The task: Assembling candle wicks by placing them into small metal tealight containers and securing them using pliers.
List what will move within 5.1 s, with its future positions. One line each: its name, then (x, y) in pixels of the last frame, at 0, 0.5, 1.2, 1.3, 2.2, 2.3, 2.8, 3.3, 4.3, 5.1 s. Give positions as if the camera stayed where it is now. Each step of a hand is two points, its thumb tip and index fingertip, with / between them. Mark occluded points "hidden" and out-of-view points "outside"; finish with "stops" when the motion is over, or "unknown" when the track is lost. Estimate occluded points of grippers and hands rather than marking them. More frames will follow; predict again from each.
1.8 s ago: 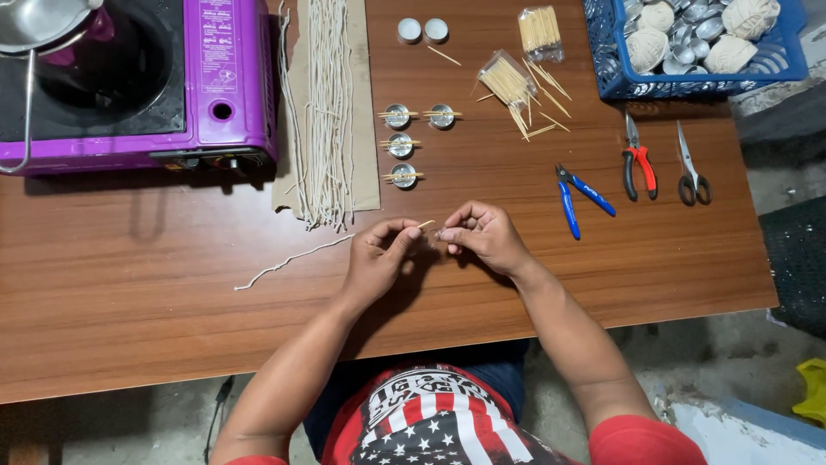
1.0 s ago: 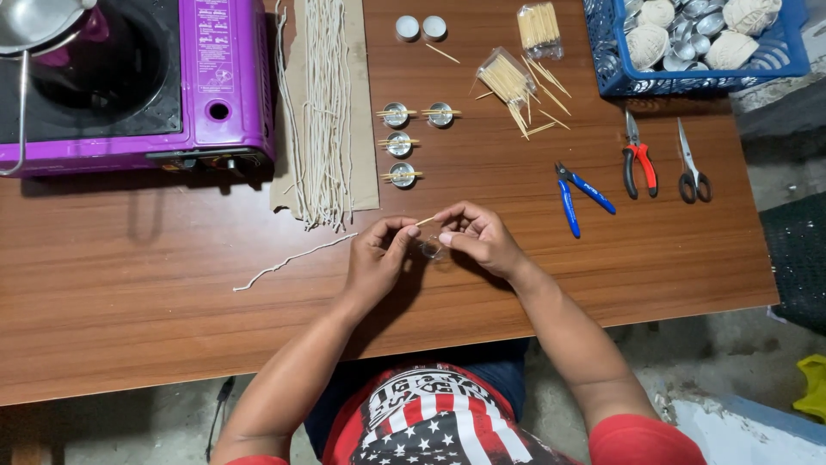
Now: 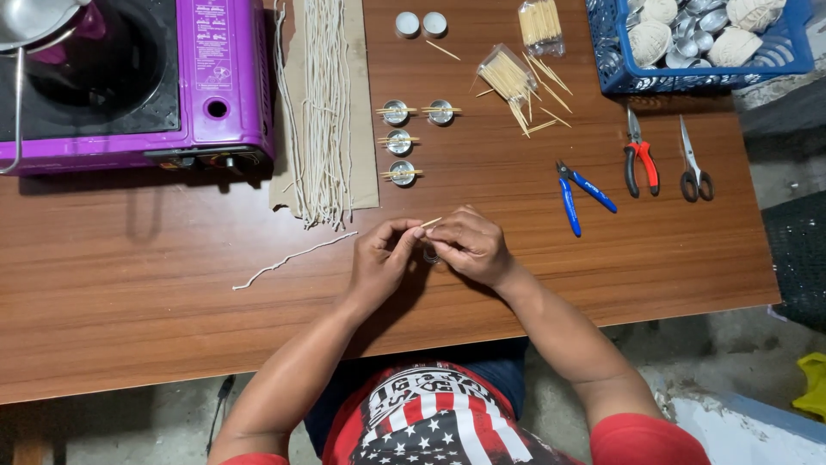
pair of wooden toothpicks: (426, 225) (424, 227) (428, 229) (428, 230) (439, 239) (440, 240) (430, 229) (433, 230) (417, 229) (419, 251)
coil of thin wire: (434, 254) (434, 254) (436, 260) (437, 260) (432, 269) (432, 271) (432, 261) (434, 262) (427, 253) (443, 281)
red and black needle-nose pliers: (636, 147) (636, 147) (636, 147) (636, 147) (636, 147) (636, 147) (636, 147) (636, 147) (636, 147) (653, 152)
left hand: (419, 228)/(421, 224) (417, 228)/(419, 223) (418, 231)/(418, 227) (418, 231)/(419, 227) (427, 242)/(427, 239) (427, 244)/(429, 240) (420, 233)/(423, 229) (421, 234)/(424, 228) (409, 230)/(412, 229) (416, 256)/(418, 258)
right hand: (429, 238)/(428, 239) (437, 238)/(435, 228) (449, 237)/(443, 252) (441, 234)/(435, 233) (434, 249)/(434, 245) (437, 251)/(436, 247) (443, 233)/(435, 225) (431, 242)/(428, 236) (547, 170)/(546, 161) (653, 165)/(671, 168)

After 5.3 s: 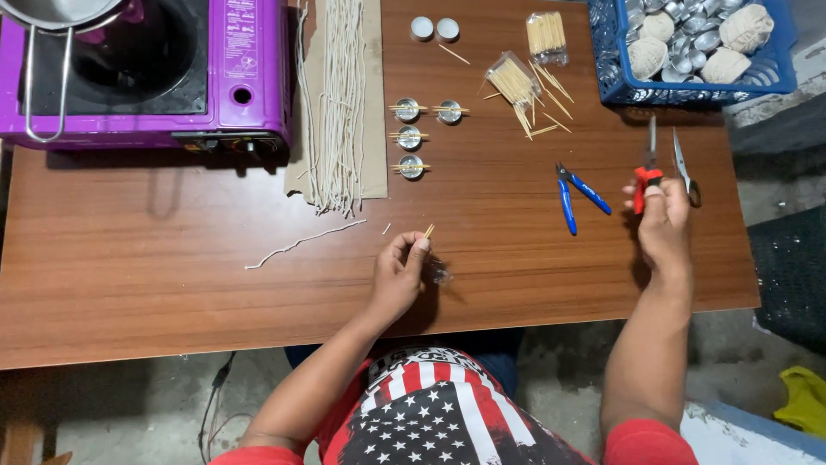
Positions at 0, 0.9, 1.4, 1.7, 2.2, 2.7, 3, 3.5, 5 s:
pair of wooden toothpicks: (427, 234) (434, 232) (439, 234) (443, 237) (445, 243) (447, 250) stops
coil of thin wire: (440, 274) (447, 276) (447, 282) (442, 288) (438, 295) (443, 292) (443, 290) stops
red and black needle-nose pliers: (649, 174) (474, 280) (474, 276) (478, 276) (482, 276) (485, 291) stops
left hand: (425, 241)/(427, 244) (435, 237)/(440, 238) (442, 242)/(446, 245) (444, 250)/(450, 247) (445, 254)/(449, 254) (439, 252)/(443, 253) (442, 254)/(446, 257) (438, 255)/(438, 254) (440, 254)/(438, 257)
right hand: (653, 189)/(643, 185) (493, 288)/(479, 295) (489, 285)/(486, 293) (490, 291)/(490, 299) (494, 289)/(502, 295) (502, 294)/(503, 304) (508, 291)/(507, 303) (505, 293)/(503, 302) (500, 288)/(497, 302)

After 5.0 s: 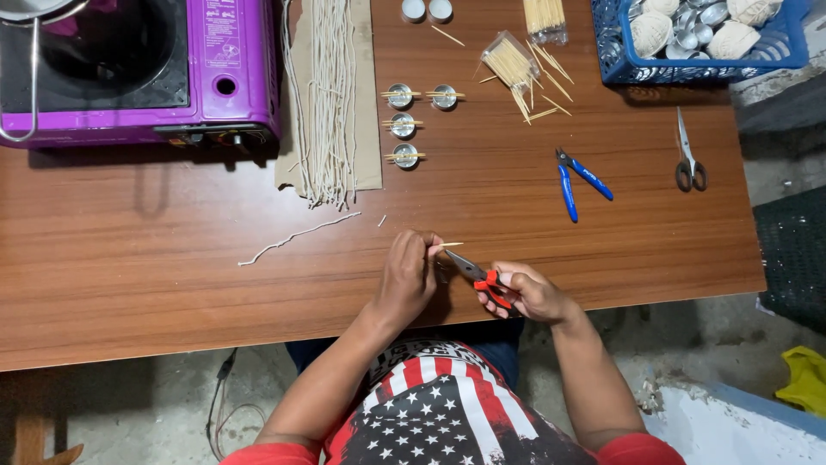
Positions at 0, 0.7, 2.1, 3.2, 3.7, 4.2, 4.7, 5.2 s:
pair of wooden toothpicks: (447, 244) (430, 224) (421, 202) (431, 216) (412, 207) (380, 194) (416, 211) (423, 220)
coil of thin wire: (440, 278) (432, 262) (442, 237) (465, 262) (469, 261) (490, 261) (495, 256) (466, 242)
red and black needle-nose pliers: (485, 280) (637, 148) (649, 151) stops
left hand: (439, 246)/(436, 249) (423, 229)/(424, 229) (418, 207)/(426, 209) (418, 219)/(426, 218) (405, 212)/(413, 213) (379, 197)/(388, 200) (413, 215)/(420, 216) (416, 222)/(422, 224)
right hand: (501, 279)/(499, 293) (631, 160)/(644, 165) (470, 240)/(468, 238) (461, 279)/(447, 259) (450, 270)/(445, 255) (473, 269)/(463, 260) (462, 258)/(464, 238) (436, 237)/(434, 223)

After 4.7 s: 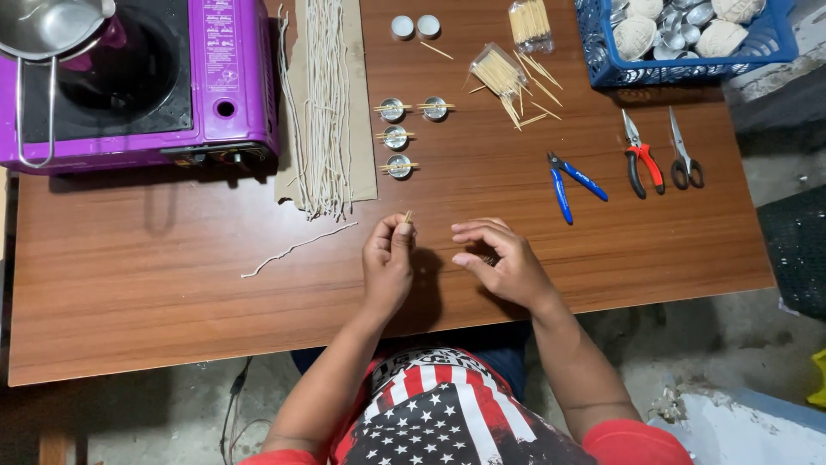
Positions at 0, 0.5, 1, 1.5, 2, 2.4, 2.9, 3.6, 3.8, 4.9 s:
pair of wooden toothpicks: (408, 218) (415, 227) (425, 234) (430, 241) (430, 239) (431, 236) (423, 220) (423, 219) (424, 219) (430, 224)
coil of thin wire: (485, 258) (458, 246) hidden hidden hidden hidden hidden hidden (459, 279) (449, 257)
left hand: (405, 223)/(411, 223) (408, 229)/(415, 231) (419, 235)/(425, 235) (421, 246)/(421, 245) (421, 244)/(419, 242) (422, 242)/(422, 237) (415, 224)/(417, 222) (418, 225)/(419, 222) (418, 225)/(420, 221) (429, 233)/(427, 226)
right hand: (453, 261)/(454, 243) (429, 243)/(427, 229) (431, 235)/(431, 231) (451, 233)/(446, 227) (445, 235)/(444, 230) (446, 234)/(443, 229) (460, 225)/(463, 215) (495, 205)/(493, 191) (481, 215)/(483, 208) (438, 240)/(437, 232)

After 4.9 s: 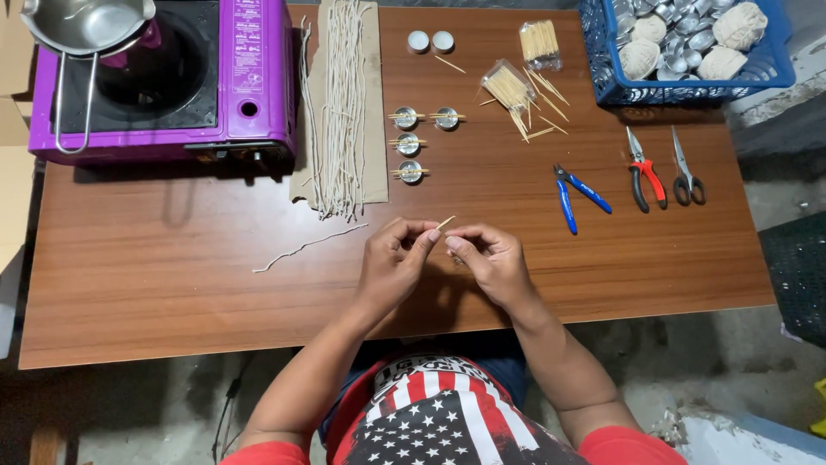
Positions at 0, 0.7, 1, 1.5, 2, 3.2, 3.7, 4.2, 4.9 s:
pair of wooden toothpicks: (441, 225) (431, 234) (432, 238) (434, 237) (440, 244) (446, 255) (447, 262) (441, 248) (439, 231)
coil of thin wire: (458, 258) (482, 243) (494, 235) (501, 219) (487, 232) (483, 204) (497, 180) (512, 167) hidden
left hand: (440, 233)/(438, 226) (428, 242)/(427, 233) (430, 245)/(429, 237) (430, 244)/(432, 236) (433, 249)/(434, 246) (437, 256)/(437, 258) (436, 265)/(436, 263) (434, 254)/(435, 249) (438, 239)/(439, 234)
right hand: (448, 241)/(447, 233) (437, 251)/(436, 243) (437, 255)/(436, 251) (437, 249)/(432, 245) (443, 253)/(441, 250) (450, 257)/(451, 257) (451, 256)/(456, 253) (442, 245)/(452, 244) (443, 245)/(442, 242)

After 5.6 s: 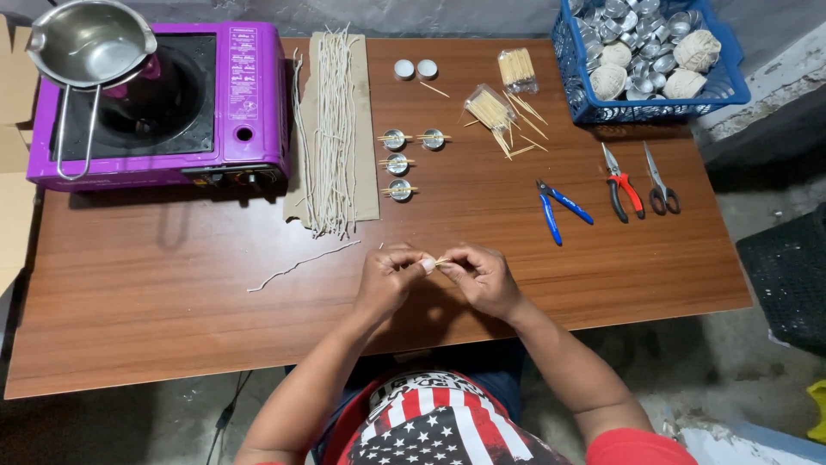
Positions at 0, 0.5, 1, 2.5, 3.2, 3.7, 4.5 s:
pair of wooden toothpicks: (439, 262) (444, 271) (431, 262) (446, 268) (435, 281) (443, 256) (449, 258)
coil of thin wire: hidden hidden (505, 208) (480, 243) (488, 209) (513, 219) (514, 255)
left hand: (435, 267)/(435, 264) (434, 274)/(437, 271) (428, 261)/(429, 256) (438, 274)/(441, 273) (433, 284)/(431, 287) (434, 261)/(439, 259) (441, 266)/(447, 260)

